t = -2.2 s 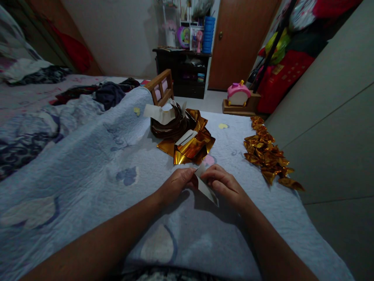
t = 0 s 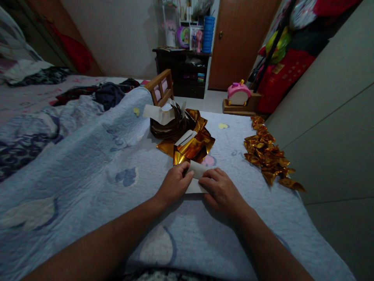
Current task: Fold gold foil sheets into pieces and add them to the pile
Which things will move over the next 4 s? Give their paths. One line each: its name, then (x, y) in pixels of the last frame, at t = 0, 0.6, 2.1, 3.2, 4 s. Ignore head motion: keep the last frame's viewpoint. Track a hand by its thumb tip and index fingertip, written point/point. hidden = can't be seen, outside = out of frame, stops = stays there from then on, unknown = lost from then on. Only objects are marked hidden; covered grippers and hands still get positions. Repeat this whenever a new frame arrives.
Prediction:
left hand: (196, 173)/(197, 172) (193, 178)/(195, 164) (197, 182)/(195, 186) stops
right hand: (207, 192)/(198, 186) (201, 196)/(197, 193) (213, 186)/(208, 175) (218, 172)/(215, 171) (215, 176)/(209, 176)

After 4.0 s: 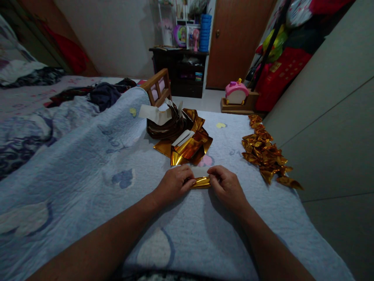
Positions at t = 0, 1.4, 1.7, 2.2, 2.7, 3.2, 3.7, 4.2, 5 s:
white-backed gold foil sheet: (200, 178) (199, 178) (198, 178) (198, 177) (196, 177) (193, 177) (190, 177) (190, 177) (195, 176)
left hand: (194, 180)/(192, 184) (193, 179)/(187, 183) (190, 178)/(187, 182) (190, 178)/(184, 181) (190, 178)/(185, 180) (186, 171)/(186, 176) (182, 170)/(186, 169) (185, 175)/(188, 171) (189, 181)/(188, 180)
right hand: (212, 176)/(207, 176) (212, 179)/(206, 182) (213, 180)/(206, 182) (210, 180)/(206, 180) (203, 180)/(201, 183) (197, 184)/(194, 186) (195, 185)/(191, 184) stops

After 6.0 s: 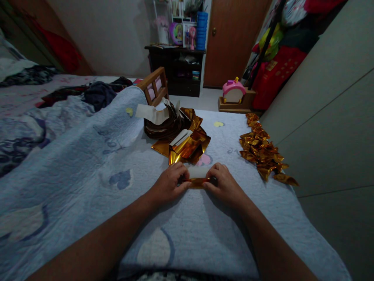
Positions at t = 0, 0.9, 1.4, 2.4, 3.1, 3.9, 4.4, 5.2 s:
white-backed gold foil sheet: (198, 177) (199, 177) (199, 177) (202, 177) (200, 178) (197, 169) stops
left hand: (189, 182)/(187, 182) (192, 185)/(195, 182) (193, 178)/(194, 179) (199, 184)/(205, 182) (198, 181)/(202, 182) (190, 173)/(184, 157) (196, 174)/(189, 158) (196, 176)/(192, 162)
right hand: (206, 182)/(206, 182) (209, 185)/(208, 185) (207, 180)/(207, 185) (209, 178)/(209, 178) (207, 178)/(208, 179) (210, 175)/(213, 172) (210, 175)/(213, 164) (209, 177)/(214, 164)

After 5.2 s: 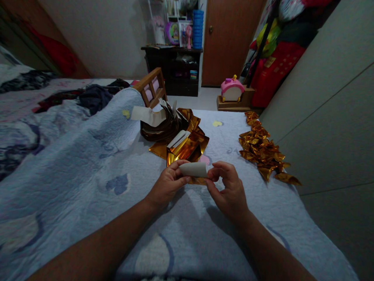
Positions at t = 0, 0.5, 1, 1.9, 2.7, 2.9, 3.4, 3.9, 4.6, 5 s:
left hand: (194, 178)/(190, 164) (194, 179)/(189, 165) (193, 178)/(189, 171) (193, 176)/(193, 166) (193, 177)/(194, 168) (192, 177)/(194, 168) (191, 175)/(194, 168) (190, 175)/(189, 167) (192, 178)/(187, 175) (193, 179)/(188, 161)
right hand: (208, 179)/(212, 166) (207, 177)/(210, 166) (205, 175)/(205, 179) (209, 174)/(210, 167) (208, 174)/(209, 177) (208, 174)/(209, 177) (208, 174)/(209, 177) (204, 175)/(204, 173) (202, 174)/(204, 175) (206, 174)/(206, 178)

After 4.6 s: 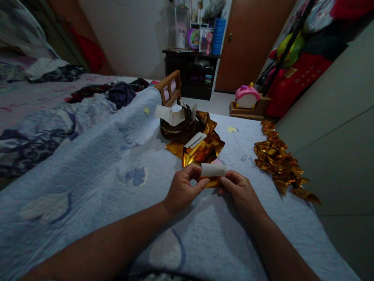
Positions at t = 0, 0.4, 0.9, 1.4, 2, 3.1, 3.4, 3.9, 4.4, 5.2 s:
left hand: (208, 180)/(203, 177) (207, 181)/(204, 163) (206, 184)/(212, 168) (212, 191)/(216, 190) (203, 197)/(209, 195) (201, 196)/(203, 196) (207, 192)/(207, 191) (204, 185)/(206, 188) (207, 182)/(206, 185) (203, 184)/(206, 185)
right hand: (219, 177)/(218, 179) (221, 178)/(219, 182) (224, 182)/(223, 172) (223, 181)/(222, 180) (213, 181)/(213, 182) (227, 185)/(227, 173) (227, 185)/(226, 182) (223, 186)/(216, 184) (225, 187)/(223, 188) (216, 194)/(211, 194)

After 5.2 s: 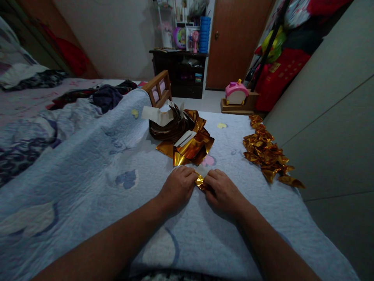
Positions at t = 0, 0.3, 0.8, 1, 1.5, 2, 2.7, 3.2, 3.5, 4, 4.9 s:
left hand: (195, 181)/(198, 182) (199, 187)/(204, 186) (201, 186)/(200, 187) stops
right hand: (208, 189)/(203, 189) (207, 187)/(202, 189) (205, 182)/(202, 188) (206, 183)/(203, 188) (207, 181)/(206, 179) (210, 181)/(207, 179) (209, 183)/(209, 187) stops

